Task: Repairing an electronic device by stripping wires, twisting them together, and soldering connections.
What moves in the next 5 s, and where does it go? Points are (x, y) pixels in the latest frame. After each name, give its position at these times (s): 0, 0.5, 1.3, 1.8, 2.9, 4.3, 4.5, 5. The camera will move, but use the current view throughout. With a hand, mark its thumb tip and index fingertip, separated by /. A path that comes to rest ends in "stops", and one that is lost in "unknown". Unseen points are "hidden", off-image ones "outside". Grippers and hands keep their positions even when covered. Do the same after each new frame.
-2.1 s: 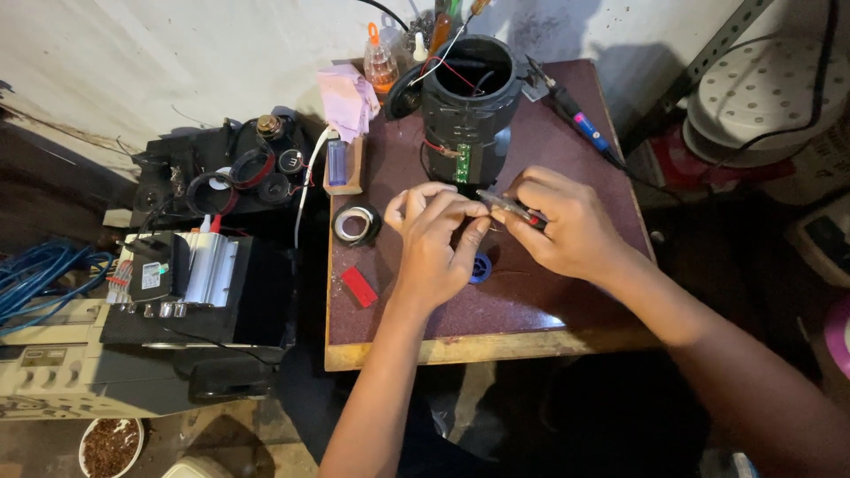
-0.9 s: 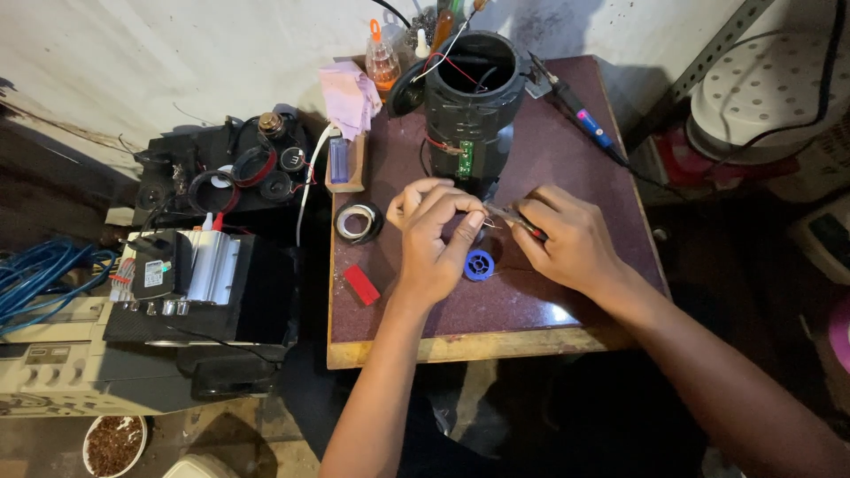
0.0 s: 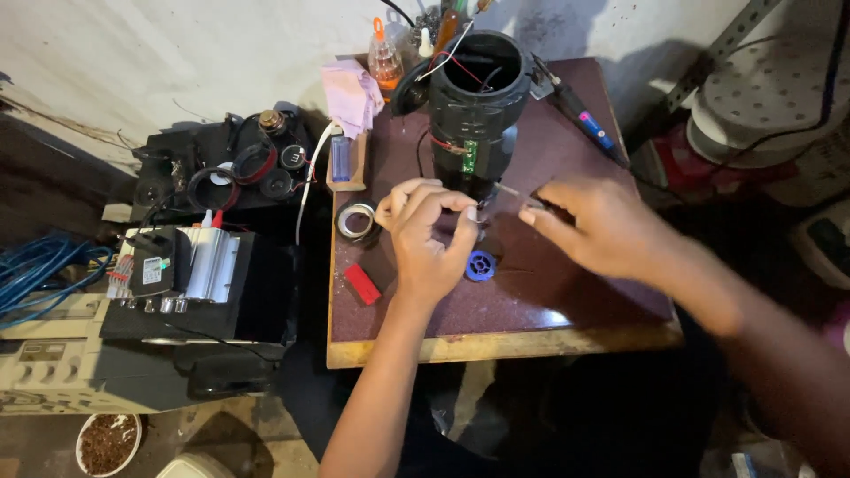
small pliers with red and black handles: (537, 203) (513, 213) (511, 217) (528, 207) (518, 207) (543, 232) (545, 232) (544, 248)
right hand: (527, 216)/(544, 220) (504, 225)/(509, 217) (503, 226)/(513, 227) (525, 218)/(561, 237) (505, 221)/(511, 212) (539, 242)/(540, 224) (534, 243)/(529, 220) (523, 203)/(520, 197)

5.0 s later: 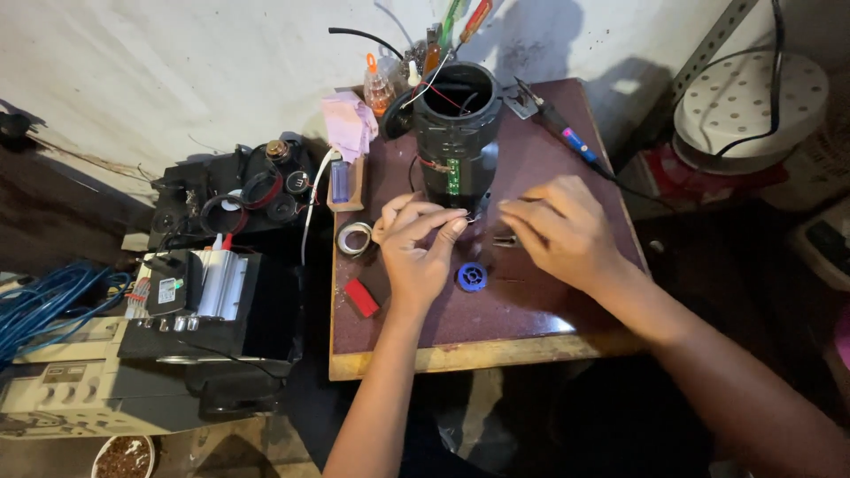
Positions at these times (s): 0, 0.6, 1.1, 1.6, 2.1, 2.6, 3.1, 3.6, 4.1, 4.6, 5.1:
right hand: (504, 216)/(502, 210) (479, 203)/(471, 202) (466, 220)/(460, 219) (474, 213)/(475, 208) (473, 221)/(471, 212) (476, 229)/(474, 219) (483, 226)/(479, 210) (479, 217)/(474, 212) (470, 237)/(467, 241) (469, 213)/(464, 213) (473, 218)/(471, 213)

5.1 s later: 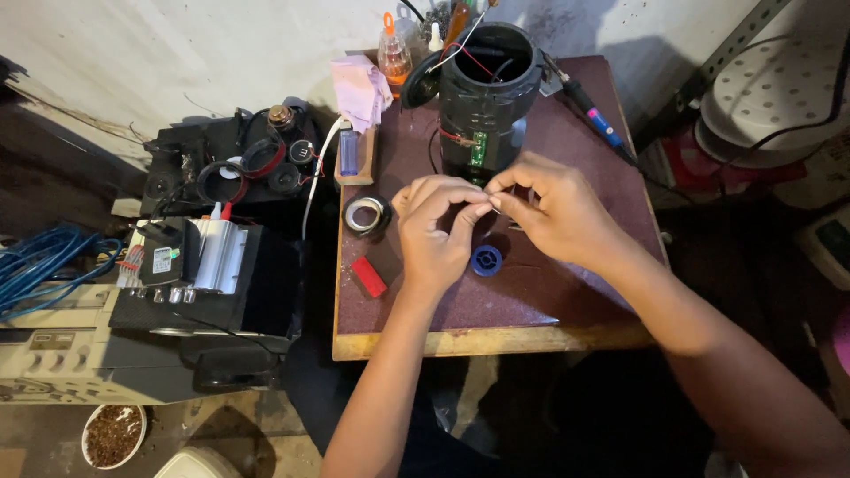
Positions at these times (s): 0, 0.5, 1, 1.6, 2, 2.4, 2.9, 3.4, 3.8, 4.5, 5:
right hand: (496, 198)/(494, 192) (494, 201)/(489, 194) (499, 207)/(491, 199) (504, 204)/(499, 198) (507, 194)/(504, 189) (513, 187)/(507, 186) (491, 207)/(499, 183) (502, 203)/(500, 201) (503, 203)/(500, 202) (508, 194)/(503, 194) (508, 188)/(503, 185)

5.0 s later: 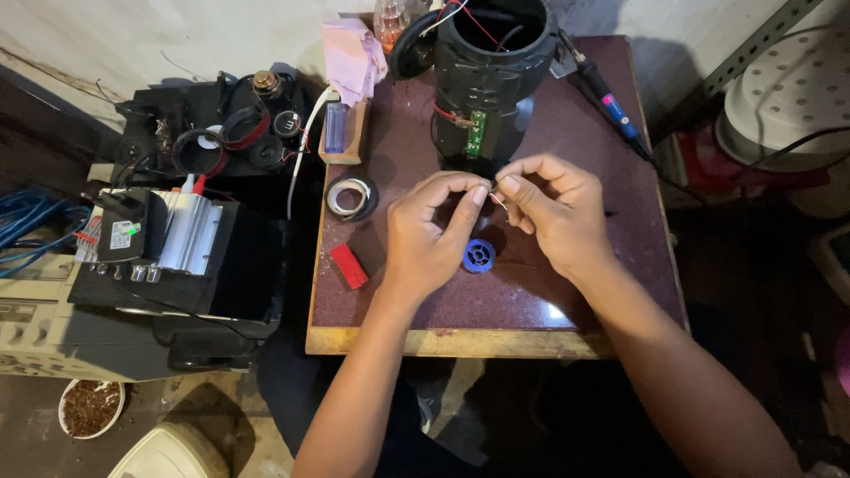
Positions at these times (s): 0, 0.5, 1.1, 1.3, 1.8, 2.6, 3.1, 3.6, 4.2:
thin cable with red and white wires: (495, 197) (498, 196) (479, 189) (477, 195) (483, 201) (490, 201) (502, 194) stops
left hand: (480, 187)/(485, 191) (490, 194)/(485, 178) (477, 201)/(472, 175) (483, 198)/(479, 165) (481, 195)/(500, 170) (489, 191)/(498, 162) (490, 184)/(487, 148) (475, 187)/(461, 140) (484, 190)/(459, 137)
right hand: (507, 179)/(502, 176) (504, 176)/(501, 174) (481, 186)/(486, 172) (486, 191)/(484, 183) (486, 211)/(472, 213) (492, 203)/(488, 203) (513, 191)/(510, 185) (499, 183)/(497, 171) (521, 166)/(514, 151)

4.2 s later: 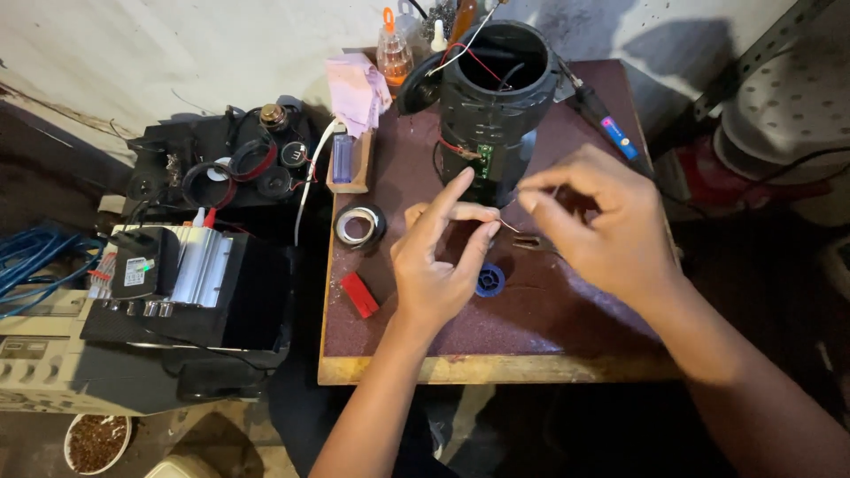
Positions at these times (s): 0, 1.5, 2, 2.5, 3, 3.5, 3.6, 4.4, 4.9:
thin cable with red and white wires: (506, 223) (492, 216) (487, 225) (487, 226) (478, 227) (478, 231) (477, 231) (482, 231) (487, 233)
left hand: (494, 219)/(468, 170) (473, 215)/(449, 156) (484, 242)/(475, 179) (465, 238)/(484, 193) (479, 237)/(482, 192) (492, 236)/(467, 181) (492, 237)/(467, 182) (491, 241)/(472, 191) (493, 245)/(481, 196)
right hand: (529, 194)/(522, 181) (505, 224)/(501, 224) (499, 232)/(493, 227) (504, 223)/(517, 232) (510, 231)/(510, 235) (480, 228)/(493, 233) (471, 231)/(496, 234) (494, 227)/(505, 225) (495, 228)/(504, 230)

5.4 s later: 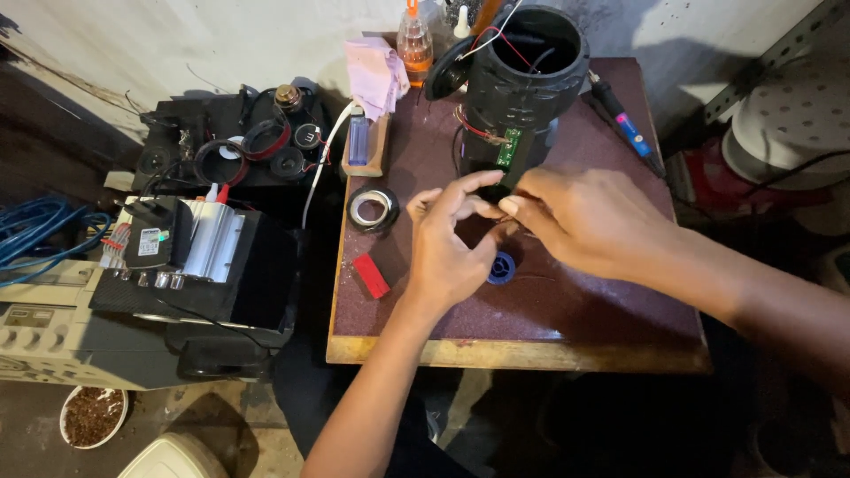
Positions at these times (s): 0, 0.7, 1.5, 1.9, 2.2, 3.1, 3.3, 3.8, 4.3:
left hand: (514, 226)/(502, 175) (510, 232)/(494, 171) (509, 231)/(504, 173) (515, 222)/(498, 169) (511, 221)/(487, 169) (499, 207)/(502, 204) stops
right hand: (518, 207)/(528, 207) (526, 211)/(523, 220) (510, 216)/(539, 228) (537, 192)/(535, 208) (527, 224)/(516, 212) (531, 209)/(518, 201) (514, 217)/(509, 187) (517, 200)/(513, 207) (514, 197)/(512, 201)

